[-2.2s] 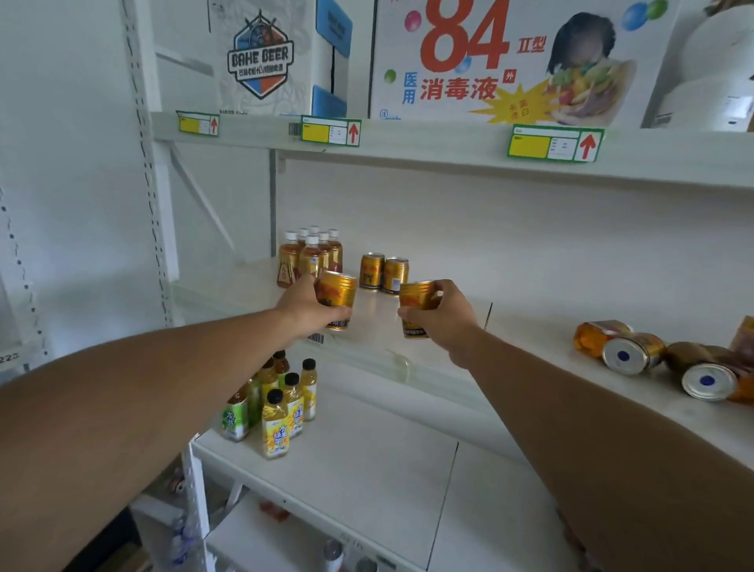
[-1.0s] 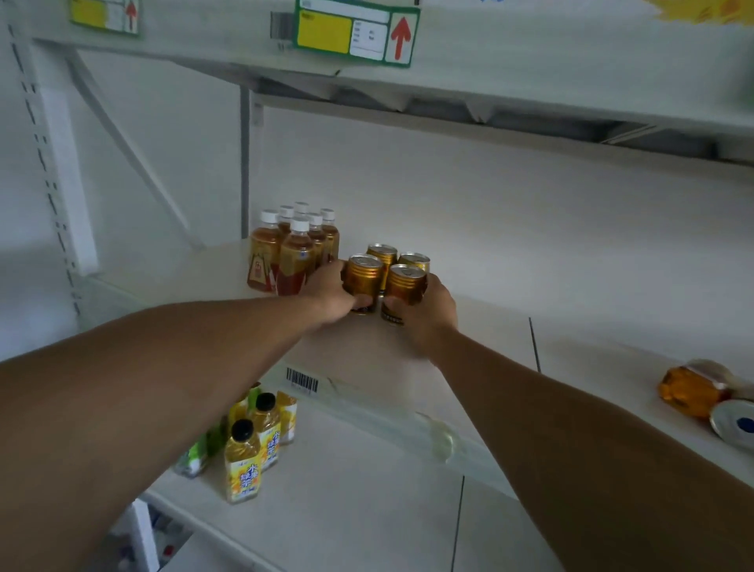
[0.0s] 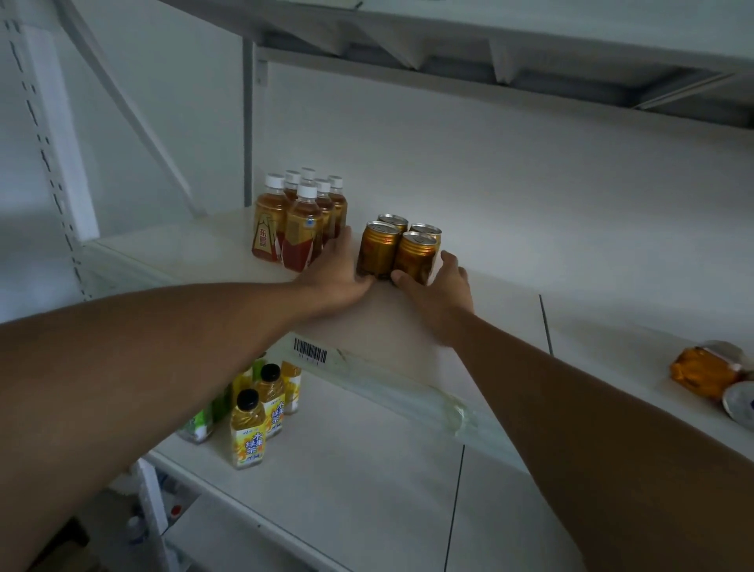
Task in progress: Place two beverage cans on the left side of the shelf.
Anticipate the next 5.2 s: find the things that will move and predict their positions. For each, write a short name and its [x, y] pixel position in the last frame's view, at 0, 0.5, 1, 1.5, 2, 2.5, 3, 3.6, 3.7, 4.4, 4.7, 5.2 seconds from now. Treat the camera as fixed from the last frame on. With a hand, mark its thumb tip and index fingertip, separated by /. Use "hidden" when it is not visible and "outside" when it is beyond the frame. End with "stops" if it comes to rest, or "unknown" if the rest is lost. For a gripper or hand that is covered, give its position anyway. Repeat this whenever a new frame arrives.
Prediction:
gold beverage can: [741, 402] [741, 402] [741, 402] [741, 402] outside outside [733, 417] [700, 363] [667, 350] [378, 294] [347, 273] [354, 266]
gold beverage can: outside outside outside outside outside outside outside outside outside [510, 318] [469, 298] [408, 282]
left hand: [376, 276]/[349, 222] [435, 290]/[411, 234] [750, 411]/[654, 332] outside outside outside outside/[740, 412] outside/[702, 373] outside/[667, 346] [405, 326]/[376, 289] [372, 302]/[344, 268] [369, 287]/[349, 257]
right hand: [396, 272]/[439, 251] [474, 332]/[510, 285] outside outside outside outside outside outside outside [489, 335]/[526, 306] [446, 309]/[481, 280] [391, 295]/[419, 267]

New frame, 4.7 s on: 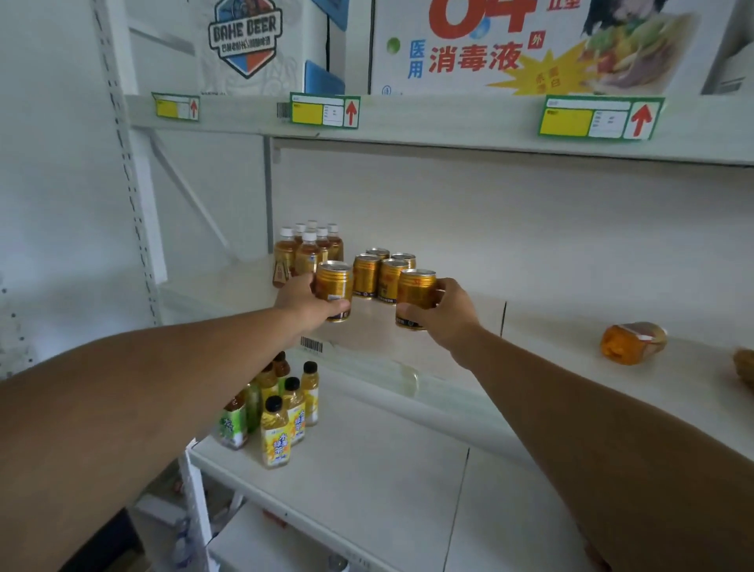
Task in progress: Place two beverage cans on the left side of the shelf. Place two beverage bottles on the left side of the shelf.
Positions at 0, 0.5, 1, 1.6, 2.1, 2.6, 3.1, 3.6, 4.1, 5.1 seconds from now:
gold beverage can: [333, 289] [342, 287] [349, 283] stops
gold beverage can: [416, 298] [381, 295] [380, 288] stops
left hand: [349, 306]/[330, 286] [352, 300]/[338, 281] [354, 296]/[346, 285] [356, 293]/[343, 268] [357, 297]/[337, 268] [342, 279]/[326, 258] [435, 316]/[404, 291] [659, 381]/[595, 330] [698, 388]/[652, 339] [675, 359]/[647, 326]
right hand: [398, 305]/[424, 285] [368, 304]/[390, 284] [364, 299]/[386, 289] [365, 298]/[384, 296] [366, 298]/[387, 295] [368, 298]/[414, 276] [533, 357]/[566, 316] [724, 418]/[752, 372] [753, 422]/outside [734, 385]/[745, 359]

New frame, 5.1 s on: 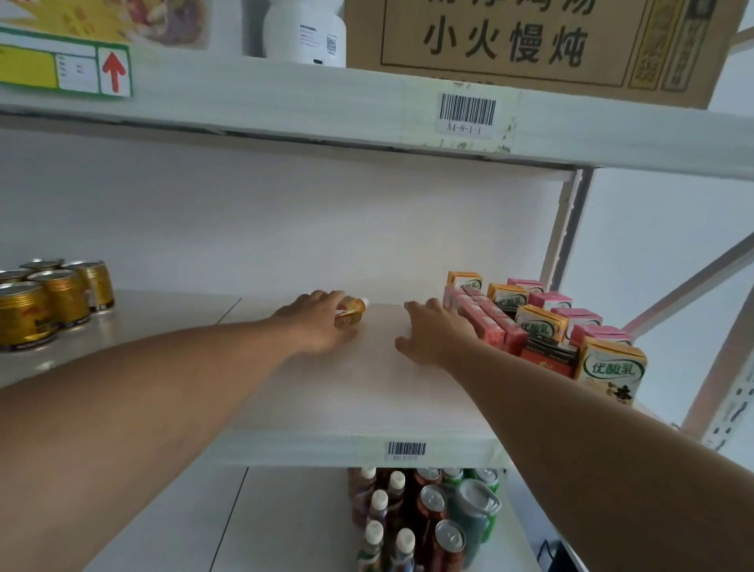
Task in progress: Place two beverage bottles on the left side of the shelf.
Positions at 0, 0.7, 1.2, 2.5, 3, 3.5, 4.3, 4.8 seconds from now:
white-capped amber tea bottle: [345, 313] [335, 325] [312, 352] outside outside outside outside outside
white-capped amber tea bottle: hidden [416, 326] [413, 357] outside outside outside outside outside
left hand: [358, 326]/[346, 299] [337, 334]/[313, 317] [336, 363]/[304, 352] outside outside outside outside outside
right hand: [400, 339]/[413, 313] [419, 339]/[425, 318] [396, 361]/[414, 351] outside outside outside outside outside

